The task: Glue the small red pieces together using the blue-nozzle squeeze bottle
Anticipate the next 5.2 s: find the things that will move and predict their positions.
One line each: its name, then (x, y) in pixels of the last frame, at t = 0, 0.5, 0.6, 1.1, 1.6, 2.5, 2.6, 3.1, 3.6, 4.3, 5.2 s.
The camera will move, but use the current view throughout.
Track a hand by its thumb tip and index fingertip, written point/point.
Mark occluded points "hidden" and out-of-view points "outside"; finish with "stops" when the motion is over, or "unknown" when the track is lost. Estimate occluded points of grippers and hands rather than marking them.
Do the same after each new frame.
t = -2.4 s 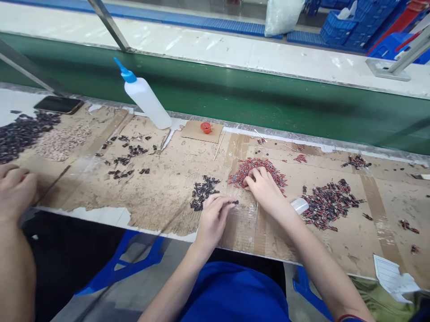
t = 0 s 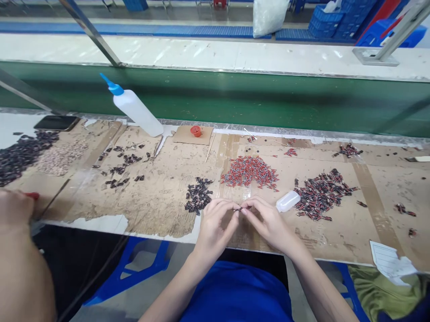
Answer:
small clear glue bottle with blue nozzle: (288, 201) (288, 205) (291, 203) (272, 215) (283, 218) (309, 218) (321, 221) (330, 234) (342, 242) (308, 229) (271, 218)
pile of assembled red and black pieces: (322, 193) (322, 193) (325, 196) (352, 195) (372, 188) stops
pile of small red pieces: (249, 173) (249, 173) (249, 173) (249, 173) (249, 173) (248, 173) (246, 173) (248, 175) (253, 181) stops
left hand: (236, 211)/(240, 211) (285, 219)/(278, 199) (289, 216)/(282, 200) (263, 218)/(263, 213) (271, 222)/(272, 214) (276, 191)/(276, 177) (275, 188)/(275, 172) (278, 208)/(282, 186) (222, 182)/(225, 170) (216, 195)/(218, 200) (237, 217)/(240, 216)
right hand: (244, 209)/(240, 211) (324, 209)/(321, 202) (326, 207)/(327, 197) (309, 188)/(307, 175) (325, 201)/(329, 189) (303, 219)/(295, 208) (319, 222)/(308, 210) (328, 238)/(315, 220) (353, 234)/(323, 227) (318, 222)/(298, 216) (265, 215)/(263, 218)

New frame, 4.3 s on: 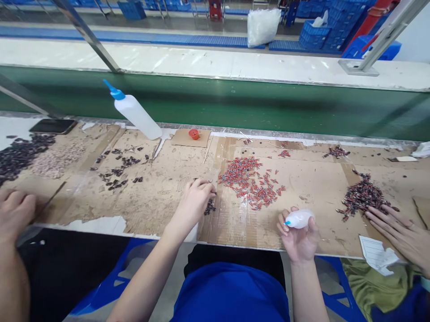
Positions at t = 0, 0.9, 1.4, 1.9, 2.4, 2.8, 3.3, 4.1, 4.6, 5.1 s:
small clear glue bottle with blue nozzle: (299, 219) (267, 214) (265, 213) (262, 213) (303, 215) (284, 207) (280, 208) stops
small black plastic piece: hidden (240, 216) (239, 216) (239, 216) (239, 217) (240, 217) (243, 216) (250, 216) (251, 218) (253, 218)
left hand: (214, 194)/(216, 199) (234, 216)/(238, 214) (234, 217)/(237, 215) (235, 216)/(236, 215) (234, 218)/(238, 214) (237, 219)/(241, 216) (240, 215)/(244, 216) (248, 217)/(251, 217) (248, 219)/(252, 219) (249, 221)/(254, 221)
right hand: (310, 216)/(292, 212) (261, 212)/(259, 215) (259, 211)/(257, 214) (257, 212)/(256, 213) (294, 213)/(301, 214) (275, 209)/(272, 209) (269, 203)/(265, 207) (254, 216)/(250, 214) (253, 220)/(250, 216) (255, 221)/(251, 218)

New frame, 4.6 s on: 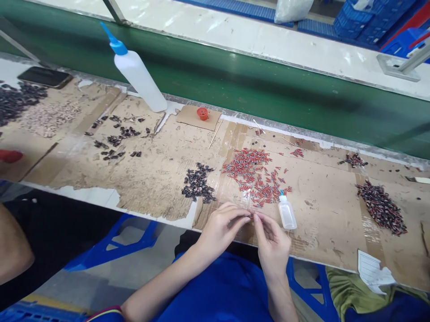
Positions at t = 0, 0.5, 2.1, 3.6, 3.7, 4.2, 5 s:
small clear glue bottle with blue nozzle: (287, 213) (287, 213) (287, 213) (265, 218) (265, 217) (266, 217) (304, 221)
small black plastic piece: (251, 216) (253, 216) (352, 217) hidden hidden hidden hidden
left hand: (249, 218)/(253, 218) (250, 220)/(256, 221) (209, 197)/(221, 198) (235, 211)/(236, 210) stops
right hand: (254, 219)/(251, 214) (256, 221)/(253, 218) (295, 217)/(311, 208) (257, 214)/(255, 215) (257, 214)/(255, 215) (259, 214)/(257, 216) (295, 217)/(307, 219)

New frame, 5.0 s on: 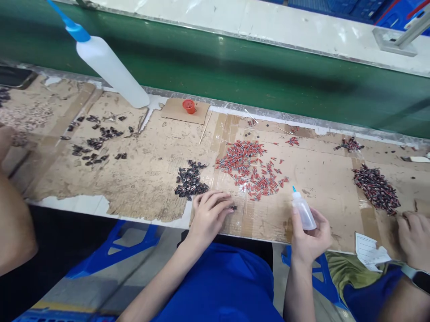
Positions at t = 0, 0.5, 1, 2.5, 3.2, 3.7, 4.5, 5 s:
small clear glue bottle with blue nozzle: (303, 211) (289, 210) (289, 210) (289, 210) (289, 210) (289, 210) (293, 213) (270, 207)
small black plastic piece: (234, 207) (237, 208) (238, 206) (243, 210) (269, 210) (291, 209) (322, 208) (322, 208)
small red piece: hidden (252, 195) (243, 205) (245, 209) (271, 210) hidden hidden hidden
left hand: (231, 205)/(233, 205) (232, 208)/(235, 207) (234, 207)/(242, 203) (240, 212)/(245, 211) (247, 217)/(255, 202) (200, 186)/(213, 188) (221, 204)/(236, 206) (226, 203)/(232, 193)
right hand: (293, 208)/(305, 208) (257, 199)/(254, 199) (253, 212)/(239, 206) (247, 213)/(242, 212) (280, 214)/(275, 215) (304, 207)/(309, 199) (290, 214)/(290, 207) (265, 203)/(262, 204)

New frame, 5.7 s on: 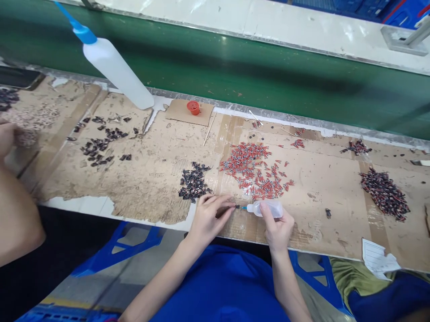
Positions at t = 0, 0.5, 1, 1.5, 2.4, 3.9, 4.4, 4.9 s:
small clear glue bottle with blue nozzle: (267, 208) (265, 207) (268, 209) (276, 209) (302, 215) stops
small black plastic piece: (237, 207) (237, 206) (240, 206) (241, 206) (253, 202) (236, 204) (242, 209) (249, 214)
left hand: (232, 206)/(235, 198) (232, 206)/(234, 196) (235, 207)/(238, 200) (236, 205)/(239, 201) (253, 200)/(254, 202) (234, 206)/(235, 204) (242, 212)/(243, 210) (247, 216)/(250, 214)
right hand: (261, 204)/(258, 207) (258, 204)/(255, 205) (262, 204)/(259, 204) (274, 205)/(270, 205) (260, 211)/(263, 205) (249, 202)/(244, 204) (246, 210)/(244, 212) (253, 214)/(256, 206)

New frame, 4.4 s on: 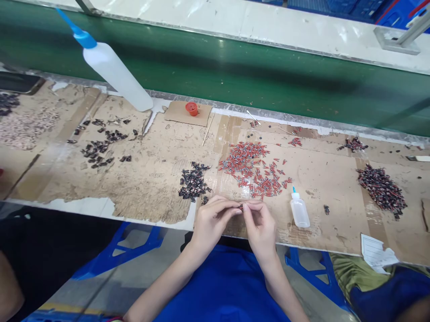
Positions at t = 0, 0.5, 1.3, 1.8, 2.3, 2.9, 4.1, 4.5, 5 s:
small clear glue bottle with blue nozzle: (300, 210) (300, 210) (300, 210) (300, 210) (300, 212) (295, 217) (269, 205) (267, 204) (309, 212)
small black plastic piece: (241, 207) (248, 210) (251, 212) (289, 205) (327, 196) stops
small red piece: (244, 206) (250, 210) (254, 212) (293, 206) hidden hidden hidden hidden hidden
left hand: (241, 209)/(242, 208) (246, 213)/(250, 211) (248, 216)/(253, 214) (243, 207)/(245, 189) (213, 197)/(224, 200) (231, 204)/(236, 203) (234, 202)/(238, 201) stops
right hand: (246, 207)/(244, 209) (253, 211)/(255, 203) (255, 218)/(251, 213) (297, 212)/(295, 207) (289, 209)/(298, 205) (294, 215)/(291, 208) (266, 200)/(261, 201) (264, 200)/(260, 202) (302, 211)/(310, 212)

